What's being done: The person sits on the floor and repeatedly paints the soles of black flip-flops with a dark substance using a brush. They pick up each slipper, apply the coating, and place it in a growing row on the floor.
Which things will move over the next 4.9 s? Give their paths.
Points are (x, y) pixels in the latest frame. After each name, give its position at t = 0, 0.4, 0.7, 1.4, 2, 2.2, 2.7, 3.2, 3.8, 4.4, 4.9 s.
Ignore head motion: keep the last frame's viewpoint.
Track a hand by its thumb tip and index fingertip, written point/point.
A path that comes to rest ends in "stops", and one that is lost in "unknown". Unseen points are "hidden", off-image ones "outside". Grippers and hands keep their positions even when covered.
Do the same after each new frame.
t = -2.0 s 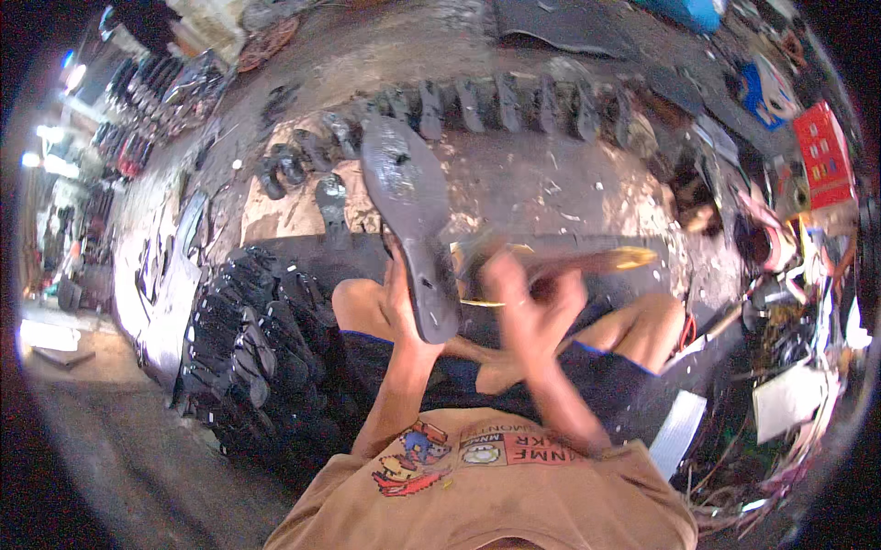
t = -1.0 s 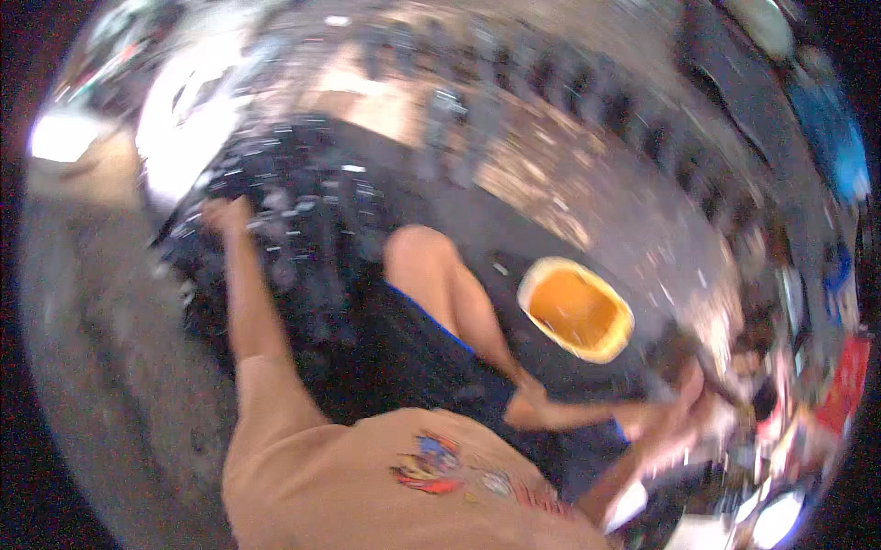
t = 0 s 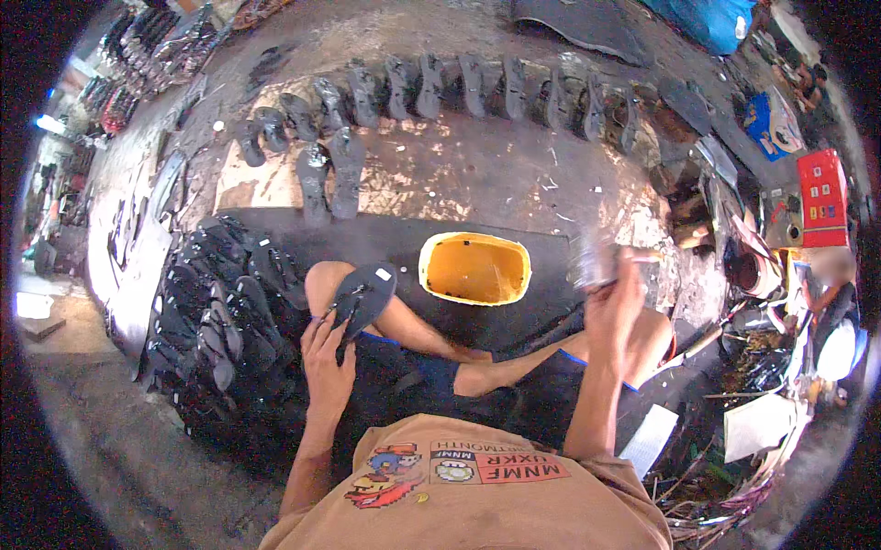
wooden paintbrush with yellow tip: (613, 261) (534, 204) (560, 224) (554, 235) (571, 268) (586, 262) (528, 270) (549, 299) (527, 214) (549, 267) (551, 237)
black flip-flop: (358, 305) (447, 288) (456, 288) (415, 223) (383, 154) (389, 158) stops
black flip-flop: hidden hidden hidden hidden hidden hidden (192, 284) (290, 267) (432, 290) (402, 231) (402, 226)
left hand: (348, 350)/(344, 319) (427, 320)/(436, 277) (436, 330)/(448, 290) (379, 255)/(412, 234) (377, 175)/(377, 166) (364, 185)/(363, 185) (214, 288)/(182, 300) (282, 315)/(256, 294) (417, 316)/(434, 288) (373, 285)/(409, 261) (374, 269)/(413, 246)
right hand: (598, 269)/(604, 254) (518, 208)/(528, 200) (519, 213)/(531, 218) (500, 239)/(517, 242) (552, 258)/(554, 257) (577, 257)/(582, 261) (520, 275)/(525, 267) (551, 294)/(558, 290) (509, 213)/(522, 198) (483, 269)/(505, 256) (503, 249)/(518, 244)

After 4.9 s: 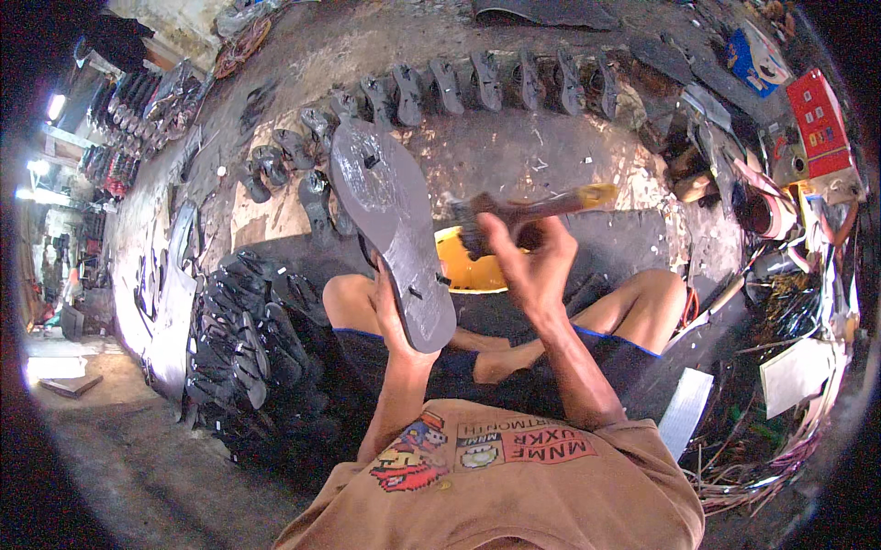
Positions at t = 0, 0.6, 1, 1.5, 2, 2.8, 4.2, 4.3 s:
wooden paintbrush with yellow tip: (530, 214) (611, 253) (596, 237) (561, 241) (628, 237) (588, 208) (510, 265) (509, 255)
black flip-flop: (394, 231) (416, 159) stops
black flip-flop: hidden hidden hidden (201, 302) (182, 306) (374, 295) (408, 210) (413, 208)
left hand: (373, 274)/(406, 247) (417, 170)/(418, 167) (241, 287)/(222, 293) (230, 311)/(206, 321) (216, 344)/(182, 340) (376, 347)/(367, 318) (376, 258)/(421, 226) (375, 258)/(418, 228)
right hand: (484, 234)/(501, 227) (589, 242)/(596, 240) (562, 243)/(576, 241) (547, 243)/(555, 234) (603, 252)/(619, 226) (606, 208)/(587, 204) (447, 267)/(474, 243) (454, 258)/(480, 237)

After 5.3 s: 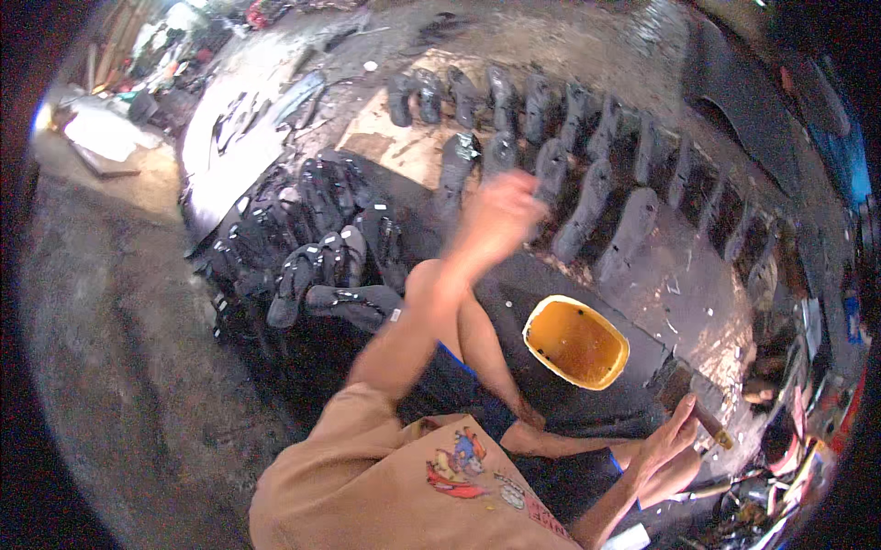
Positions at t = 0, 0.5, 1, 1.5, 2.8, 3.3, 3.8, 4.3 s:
wooden paintbrush with yellow tip: (692, 404) (593, 349) (614, 392) (727, 362) (685, 382) (709, 438) (690, 390) (663, 380)
black flip-flop: hidden (284, 207) (427, 313) (546, 329) (552, 294) (654, 252) (654, 239) (654, 239)
left hand: (519, 209)/(516, 197) (297, 219)/(272, 226) (394, 350)/(409, 318) (514, 353)/(534, 328) (513, 331)/(552, 309) (654, 269)/(659, 241) (354, 182)/(323, 174) (319, 209)/(304, 202)
right hand: (688, 392)/(685, 396) (602, 358)/(610, 353) (620, 390)/(618, 389) (698, 351)/(698, 337) (639, 374)/(653, 371) (720, 425)/(720, 420) (670, 390)/(681, 396) (651, 380)/(660, 375)

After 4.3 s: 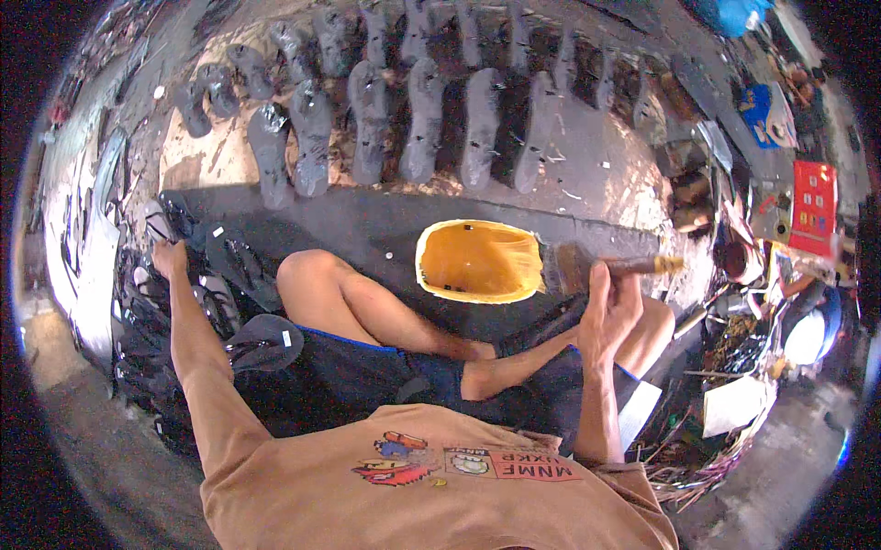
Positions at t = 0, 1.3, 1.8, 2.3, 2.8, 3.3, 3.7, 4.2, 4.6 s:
wooden paintbrush with yellow tip: (606, 267) (687, 218) (707, 199) (640, 312) (710, 314) (686, 301) (551, 253) (601, 265) (631, 264)
black flip-flop: (161, 227) (451, 235) (509, 284) (486, 204) (570, 72) (595, 159) (587, 151) stops
black flip-flop: hidden (189, 211) (189, 211) (189, 211) (189, 211) (189, 211) (186, 212) (227, 184) (353, 288)
left hand: (187, 235)/(172, 236) (413, 313)/(450, 276) (464, 368)/(484, 306) (429, 280)/(500, 237) (558, 96)/(566, 78) (565, 166)/(555, 151) (206, 214)/(170, 225) (230, 249)/(194, 227) (341, 330)/(332, 294)
right hand: (593, 272)/(600, 263) (650, 208)/(646, 188) (670, 197)/(664, 200) (565, 335)/(602, 299) (700, 294)/(703, 287) (683, 300)/(680, 295) (538, 259)/(546, 249) (591, 266)/(593, 262) (658, 260)/(645, 252)

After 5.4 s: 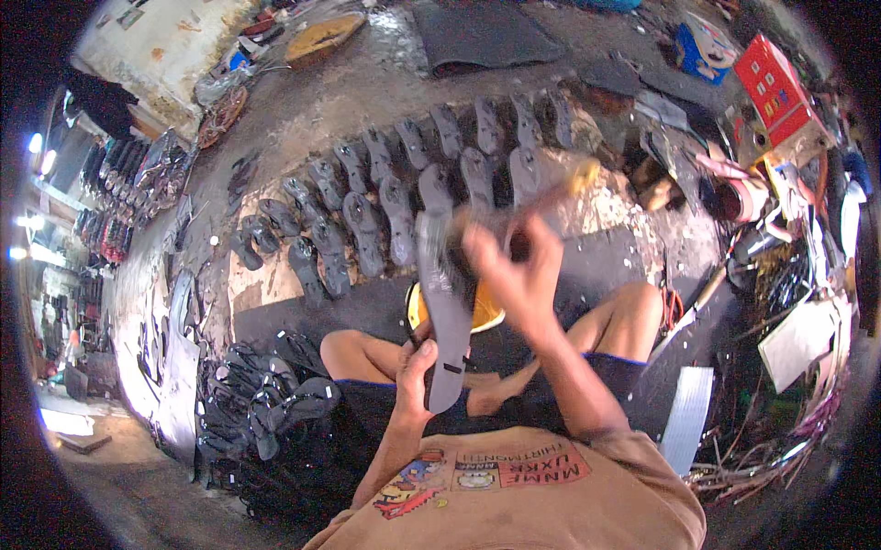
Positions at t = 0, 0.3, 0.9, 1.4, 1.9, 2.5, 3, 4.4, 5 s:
wooden paintbrush with yellow tip: (516, 220) (503, 288) (552, 266) (696, 293) (587, 257) (494, 279) (538, 274) (477, 186) (495, 223)
black flip-flop: (443, 305) (404, 267) (425, 223) (559, 168) (559, 180) stops
black flip-flop: hidden hidden hidden hidden hidden (241, 353) (245, 352) (392, 289) (378, 286)
left hand: (426, 337)/(445, 315) (376, 302)/(404, 278) (398, 261)/(418, 238) (557, 184)/(557, 191) (304, 421)/(280, 374) (253, 366)/(248, 373) (261, 363)/(252, 368) (395, 326)/(411, 291) (383, 322)/(407, 292)
right hand: (476, 234)/(488, 229) (458, 293)/(479, 276) (507, 264)/(518, 259) (678, 285)/(680, 278) (559, 263)/(576, 261) (486, 287)/(492, 280) (526, 281)/(534, 277) (443, 199)/(456, 183) (447, 236)/(461, 231)

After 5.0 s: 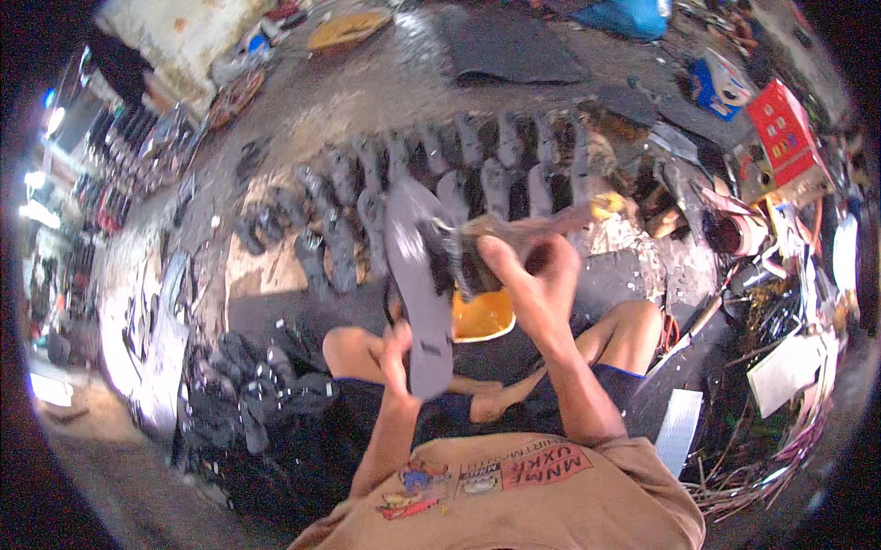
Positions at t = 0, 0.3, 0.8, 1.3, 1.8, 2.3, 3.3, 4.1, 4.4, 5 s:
wooden paintbrush with yellow tip: (530, 236) (488, 309) (489, 308) (570, 278) (514, 284) (574, 292) (529, 237) (512, 269) (511, 247) (586, 274)
black flip-flop: (421, 286) (396, 254) (370, 249) (270, 279) (284, 271) stops
black flip-flop: hidden hidden hidden hidden (219, 387) (206, 335) (442, 312) (399, 263) (384, 267) (263, 293)
left hand: (405, 322)/(430, 295) (381, 300)/(411, 268) (343, 285)/(357, 258) (276, 301)/(271, 287) (230, 381)/(213, 401) (232, 363)/(218, 358) (424, 347)/(440, 320) (377, 308)/(415, 278) (368, 302)/(395, 277) (254, 300)/(254, 298)
right hand: (484, 243)/(496, 240) (439, 311)/(462, 284) (455, 307)/(471, 296) (548, 274)/(564, 268) (509, 289)/(519, 280) (560, 294)/(565, 290) (480, 247)/(495, 240) (445, 309)/(467, 283) (465, 268)/(482, 259) (560, 269)/(580, 263)

